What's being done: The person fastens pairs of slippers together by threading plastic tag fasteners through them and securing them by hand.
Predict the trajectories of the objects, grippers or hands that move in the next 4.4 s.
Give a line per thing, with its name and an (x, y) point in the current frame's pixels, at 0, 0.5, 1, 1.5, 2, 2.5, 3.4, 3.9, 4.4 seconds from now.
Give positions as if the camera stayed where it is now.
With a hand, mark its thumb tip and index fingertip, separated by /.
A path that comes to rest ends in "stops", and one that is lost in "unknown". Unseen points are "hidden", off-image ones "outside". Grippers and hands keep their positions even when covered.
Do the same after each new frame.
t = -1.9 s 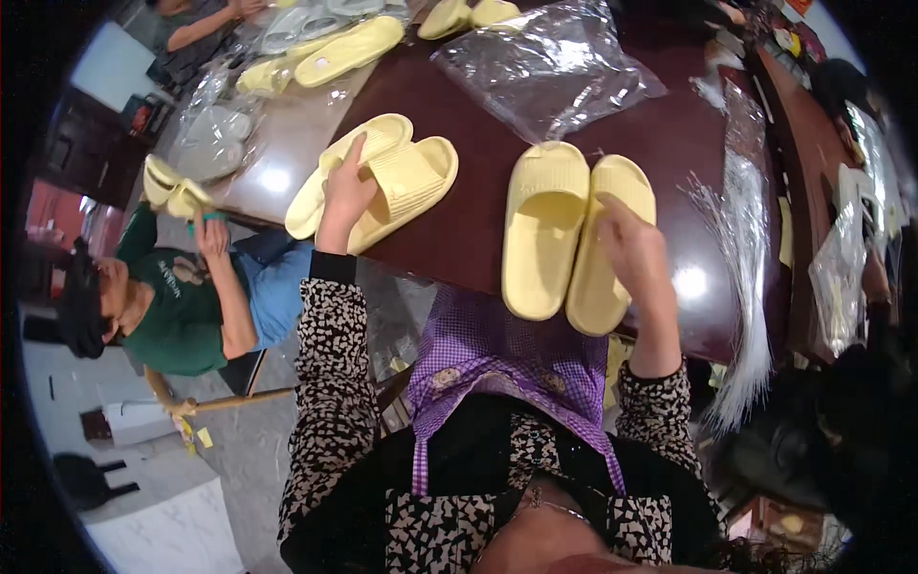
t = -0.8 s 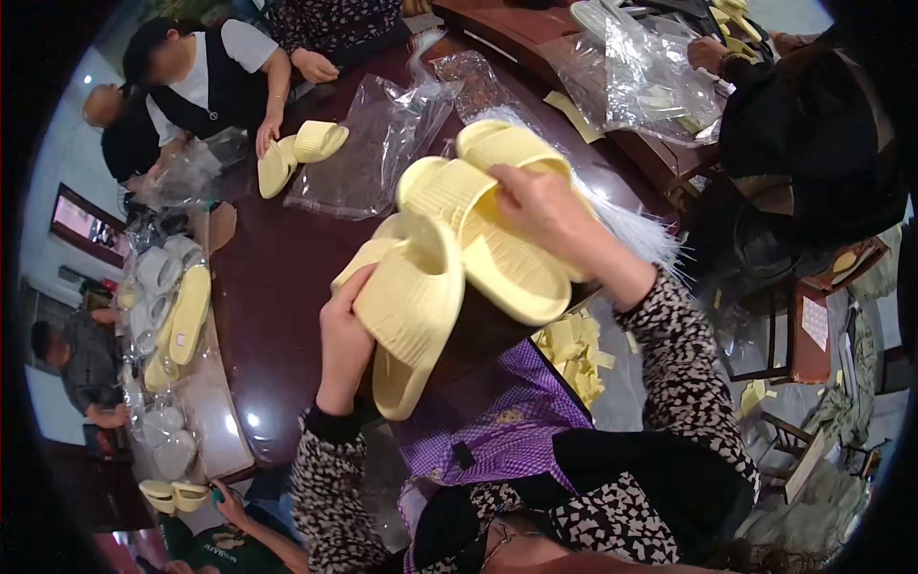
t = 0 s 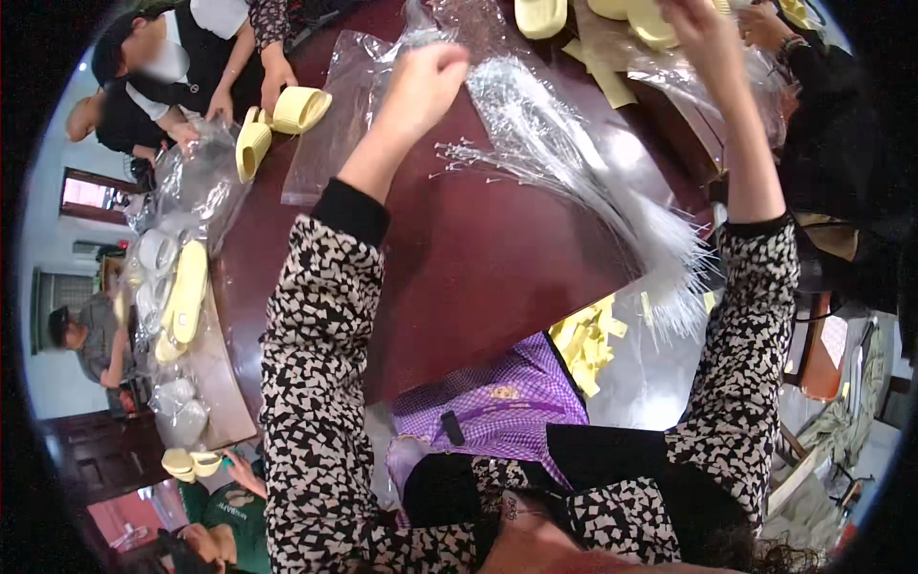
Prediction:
pair of yellow slippers: (653, 17) (637, 4) stops
thin clear plastic tag fastener: hidden hidden (485, 164) (480, 159) (390, 188) (295, 280) (316, 362) (322, 254) (288, 249)
left hand: (466, 63)/(465, 49) (463, 153)/(463, 145) (461, 171)/(466, 167) (463, 172)/(467, 168) (314, 222)/(316, 222) (263, 361)/(264, 360) (299, 403)/(296, 398) (307, 377)/(292, 369) (331, 372)/(323, 364)
right hand: (669, 3)/outside (518, 129)/(510, 119) (508, 171)/(502, 158) (499, 165)/(498, 161) (513, 158)/(513, 153) (497, 157)/(492, 149) (346, 313)/(339, 310) (347, 278)/(344, 276) (341, 255)/(341, 255)

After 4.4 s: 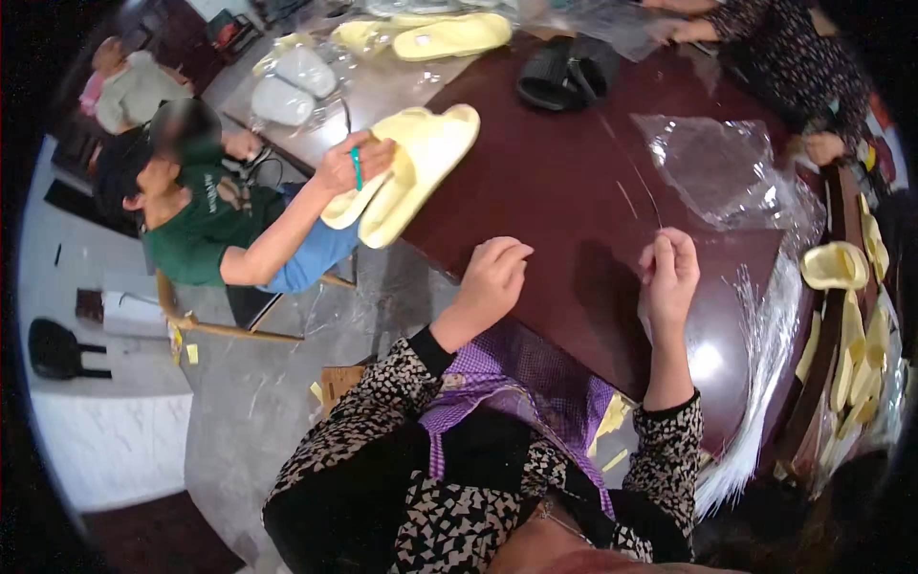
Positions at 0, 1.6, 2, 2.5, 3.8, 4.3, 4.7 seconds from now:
pair of yellow slippers: (402, 169) (628, 253) (627, 258) (627, 258) (621, 258) (618, 256) (601, 285)
thin clear plastic tag fastener: (635, 172) (595, 172) (635, 276) (611, 335) (627, 255) (657, 241) (643, 264)
left hand: (522, 264)/(527, 252) (617, 267)/(618, 255) (620, 284)/(634, 275) (599, 329)/(607, 324) (611, 254)/(610, 251) (618, 242)/(616, 241) (594, 275)/(591, 273)
right hand: (660, 236)/(658, 234) (673, 254)/(678, 251) (641, 294)/(644, 293) (622, 343)/(624, 342) (640, 278)/(643, 273) (695, 238)/(698, 231) (679, 252)/(681, 248)

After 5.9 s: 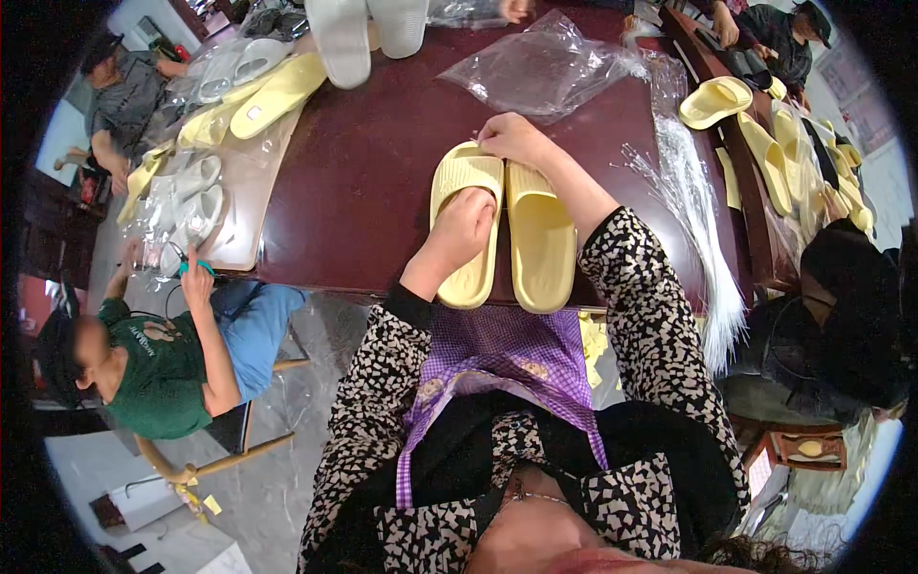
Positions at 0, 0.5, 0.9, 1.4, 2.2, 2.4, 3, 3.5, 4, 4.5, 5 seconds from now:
thin clear plastic tag fastener: (485, 158) (486, 144) (512, 154) (509, 147) (500, 151) stops
left hand: (488, 209)/(489, 207) (465, 172)/(465, 159) (506, 158)/(511, 158) (499, 150)/(500, 153) (488, 148)/(497, 152) (488, 149)/(495, 154) (487, 153)/(489, 161) (487, 155)/(483, 164) (487, 154)/(483, 165) (488, 152)/(483, 166) (495, 153)/(495, 160)
right hand: (483, 146)/(483, 143) (498, 141)/(494, 138) (524, 142)/(521, 138) (517, 147)/(513, 141) (513, 154)/(508, 148) stops

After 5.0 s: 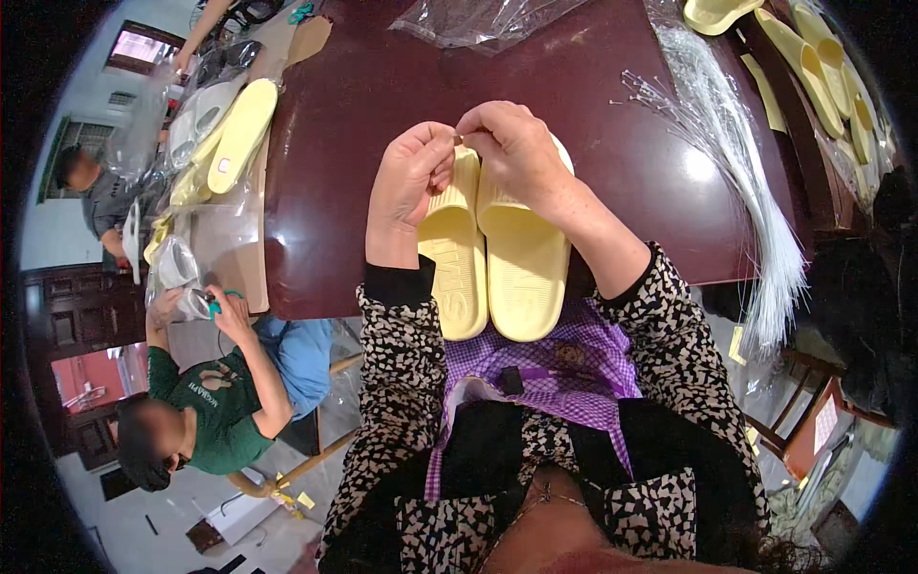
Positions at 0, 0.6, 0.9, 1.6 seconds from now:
right hand: (470, 135)/(467, 130) (472, 135)/(473, 124) (471, 143)/(474, 131) (520, 130)/(516, 122)

